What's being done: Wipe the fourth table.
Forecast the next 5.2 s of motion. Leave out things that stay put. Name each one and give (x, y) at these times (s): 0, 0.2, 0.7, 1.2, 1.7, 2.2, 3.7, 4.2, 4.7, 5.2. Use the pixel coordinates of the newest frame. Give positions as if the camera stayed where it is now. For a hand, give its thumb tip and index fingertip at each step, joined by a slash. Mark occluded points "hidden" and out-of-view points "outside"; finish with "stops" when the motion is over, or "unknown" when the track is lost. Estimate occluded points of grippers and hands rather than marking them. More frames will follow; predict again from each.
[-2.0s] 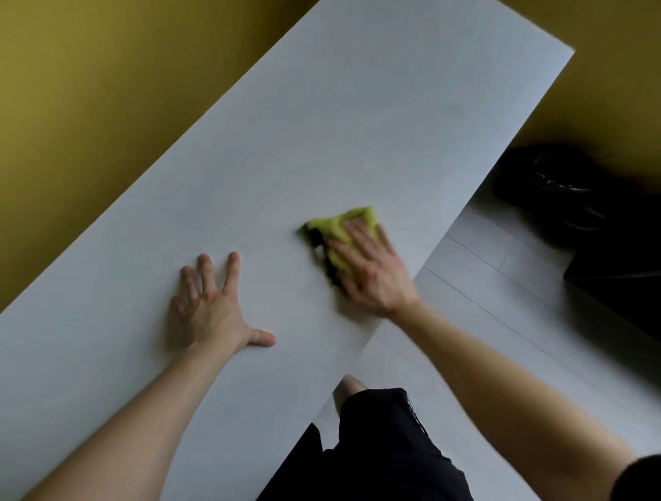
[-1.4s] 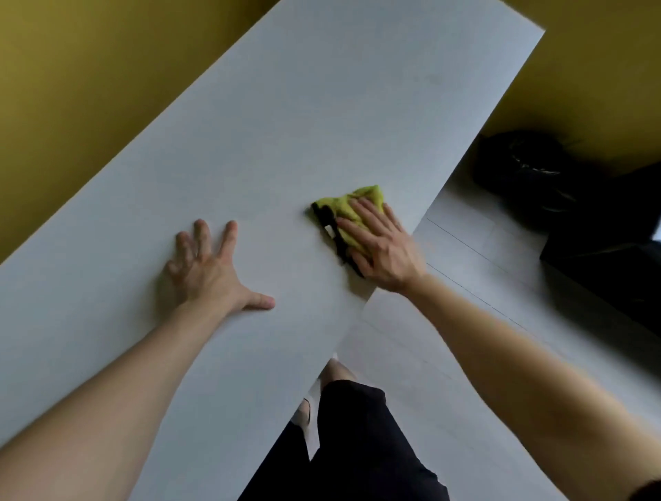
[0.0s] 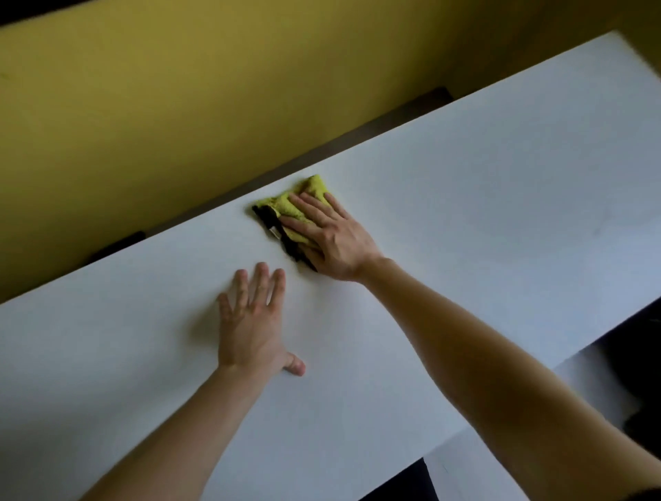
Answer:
yellow-green cleaning cloth with black trim: (295, 214) (467, 204) (509, 287) (558, 273) (533, 267) (508, 264) (424, 133) (406, 128) (416, 123) (551, 78)
left hand: (312, 360)/(277, 260) (314, 363)/(277, 260) (387, 333)/(377, 248) (497, 298)/(479, 202) (498, 298)/(478, 200) (500, 296)/(482, 198) (433, 232)/(392, 154) (433, 231)/(392, 152) (434, 231)/(392, 151) (465, 220)/(413, 144)
right hand: (300, 243)/(287, 211) (449, 223)/(460, 192) (499, 305)/(503, 272) (562, 303)/(556, 269) (532, 301)/(525, 264) (509, 296)/(499, 262) (417, 159)/(410, 129) (400, 149)/(391, 126) (407, 144)/(401, 115) (531, 99)/(533, 89)

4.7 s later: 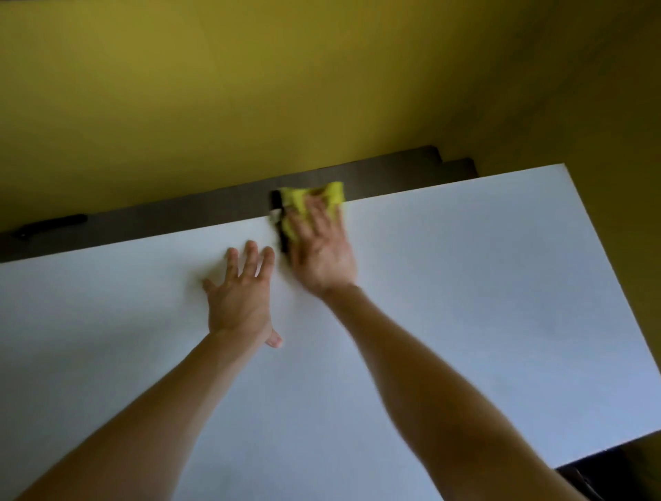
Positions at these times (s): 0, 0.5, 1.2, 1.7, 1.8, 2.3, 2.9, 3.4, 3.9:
yellow-green cleaning cloth with black trim: (308, 215) (476, 200) (457, 207) (488, 190) (563, 179) (569, 199) (479, 252) (492, 290) (503, 303)
left hand: (288, 341)/(266, 241) (324, 337)/(292, 240) (413, 313)/(433, 217) (415, 312)/(437, 216) (414, 312)/(436, 216) (412, 314)/(436, 218) (416, 316)/(434, 224) (430, 299)/(435, 265) (450, 311)/(445, 278)
right hand: (290, 235)/(294, 202) (450, 217)/(458, 205) (450, 233)/(445, 202) (483, 211)/(478, 182) (545, 189)/(556, 161) (547, 211)/(561, 184) (464, 278)/(469, 236) (478, 313)/(484, 277) (497, 325)/(502, 293)

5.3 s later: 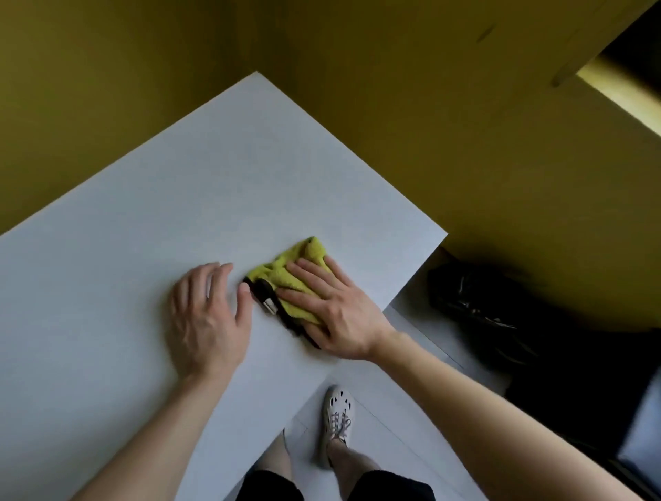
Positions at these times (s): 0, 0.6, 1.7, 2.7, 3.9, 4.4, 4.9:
yellow-green cleaning cloth with black trim: (293, 284) (347, 267) (337, 263) (317, 128) (288, 107) (330, 145) (340, 154)
left hand: (236, 280)/(223, 264) (260, 297)/(241, 277) (251, 301)/(242, 277) (253, 184)/(237, 150) stops
right hand: (305, 313)/(284, 279) (352, 300)/(341, 261) (342, 290)/(328, 255) (296, 149)/(321, 125) (273, 109)/(295, 109) (319, 150)/(341, 151) (327, 159)/(348, 157)

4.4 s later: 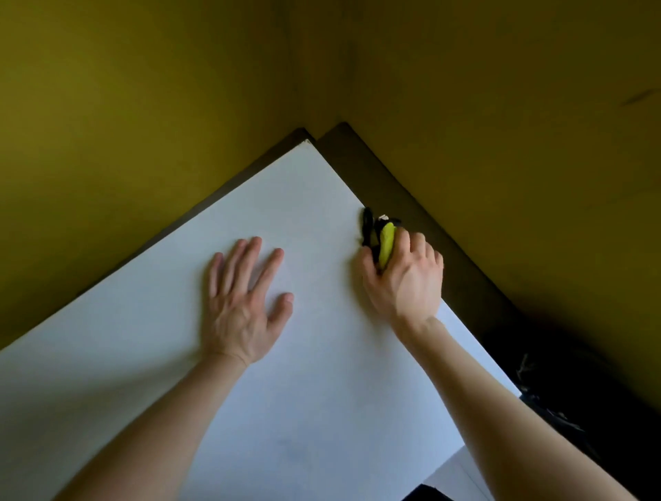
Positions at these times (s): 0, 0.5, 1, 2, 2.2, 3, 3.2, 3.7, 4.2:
yellow-green cleaning cloth with black trim: (386, 242) (397, 257) (403, 258) (335, 178) (305, 148) (266, 175) (168, 240) (249, 181) (278, 166)
left hand: (286, 287)/(272, 246) (287, 288)/(276, 247) (325, 392)/(320, 356) (288, 376)/(288, 342) (190, 334)/(170, 309) (194, 337)/(173, 308) stops
right hand: (372, 250)/(399, 246) (379, 265)/(406, 258) (379, 266)/(408, 258) (311, 198)/(336, 177) (277, 164)/(296, 143) (255, 187)/(269, 171) (152, 265)/(168, 245) (231, 205)/(249, 189) (264, 177)/(280, 159)

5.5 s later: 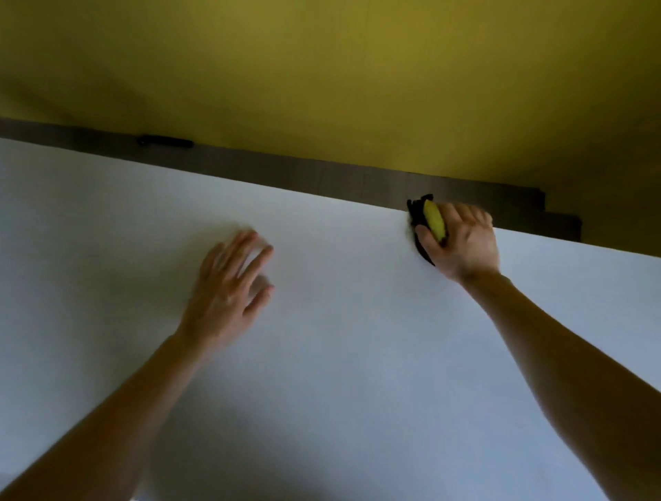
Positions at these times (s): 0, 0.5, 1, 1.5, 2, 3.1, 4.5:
yellow-green cleaning cloth with black trim: (439, 222) (294, 197) (255, 183) (285, 184) (69, 151) (105, 153) (43, 160)
left hand: (272, 283)/(266, 244) (228, 280)/(222, 237) (228, 279)/(222, 238) (228, 275)/(224, 237) outside outside outside
right hand: (424, 223)/(443, 218) (277, 209)/(297, 186) (220, 189)/(247, 184) (256, 178)/(287, 184) (28, 156)/(63, 159) (85, 152)/(115, 157) (2, 184)/(35, 158)

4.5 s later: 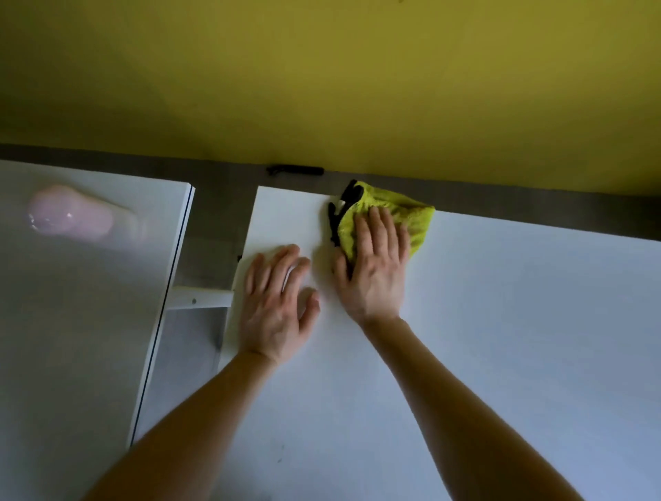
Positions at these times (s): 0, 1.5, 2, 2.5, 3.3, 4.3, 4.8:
yellow-green cleaning cloth with black trim: (382, 221) (263, 244) (271, 234) (277, 226) (258, 291) (229, 414) (247, 348)
left hand: (309, 288)/(301, 258) (261, 222)/(249, 207) (272, 222)/(263, 192) (275, 211)/(267, 187) (254, 278)/(245, 251) (222, 407)/(214, 375) (240, 338)/(229, 302)
right hand: (340, 250)/(362, 218) (323, 305)/(331, 261) (330, 300)/(337, 256) (335, 296)/(342, 251) (316, 310)/(333, 254) (258, 444)/(282, 378) (265, 439)/(276, 390)

